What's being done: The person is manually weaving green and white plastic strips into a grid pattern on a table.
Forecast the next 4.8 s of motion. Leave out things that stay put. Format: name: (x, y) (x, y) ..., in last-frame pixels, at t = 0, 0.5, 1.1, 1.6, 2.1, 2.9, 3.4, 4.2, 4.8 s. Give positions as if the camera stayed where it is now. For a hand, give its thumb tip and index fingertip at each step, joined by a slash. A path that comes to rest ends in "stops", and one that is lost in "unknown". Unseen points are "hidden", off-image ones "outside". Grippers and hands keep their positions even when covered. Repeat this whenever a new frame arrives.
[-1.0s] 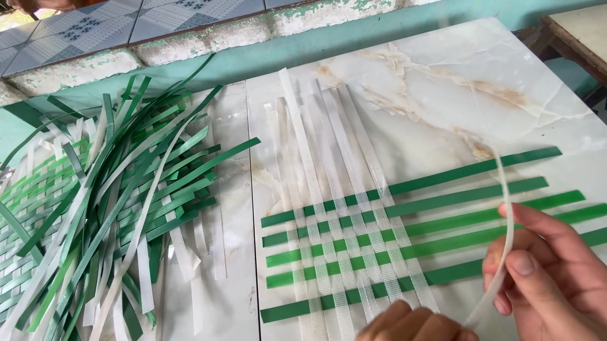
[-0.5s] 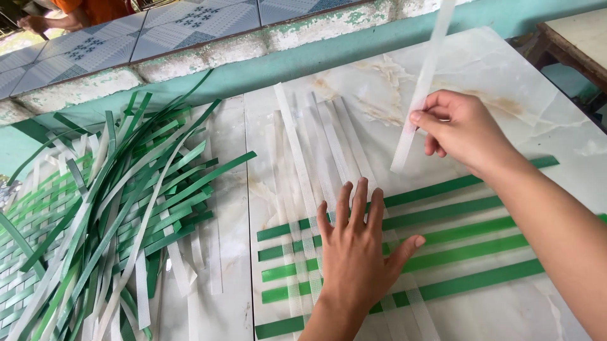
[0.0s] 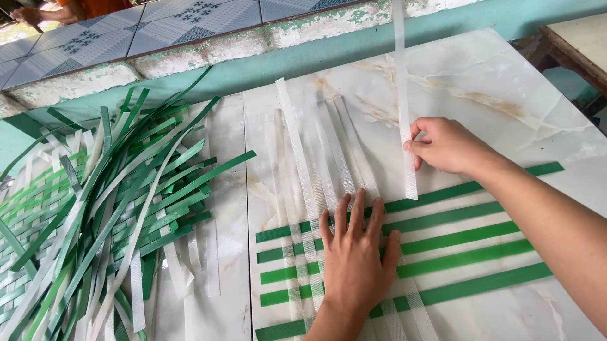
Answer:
translucent white plastic strip: (402, 90) (405, 86) (410, 89) (388, 104) (433, 108) (445, 113) (422, 121) (405, 142) (405, 136)
left hand: (393, 231)/(380, 201) (383, 231)/(369, 194) (381, 230)/(375, 203) stops
right hand: (408, 144)/(410, 150) (406, 128)/(410, 135) (421, 142)/(426, 149) (428, 159)/(429, 153) (446, 167)/(443, 167) (452, 169)/(448, 170) (437, 175)/(442, 179) (446, 228)/(430, 192) (450, 219)/(435, 184)

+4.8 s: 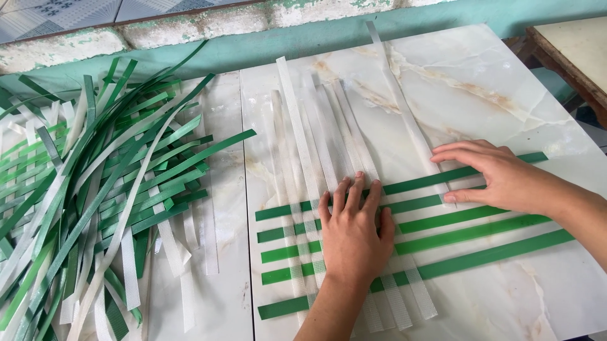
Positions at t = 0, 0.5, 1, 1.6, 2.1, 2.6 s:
right hand: (444, 199)/(431, 167) (525, 190)/(518, 193) (568, 167)/(576, 177) (546, 184)/(557, 193) (474, 240)/(454, 190) (476, 224)/(459, 206)

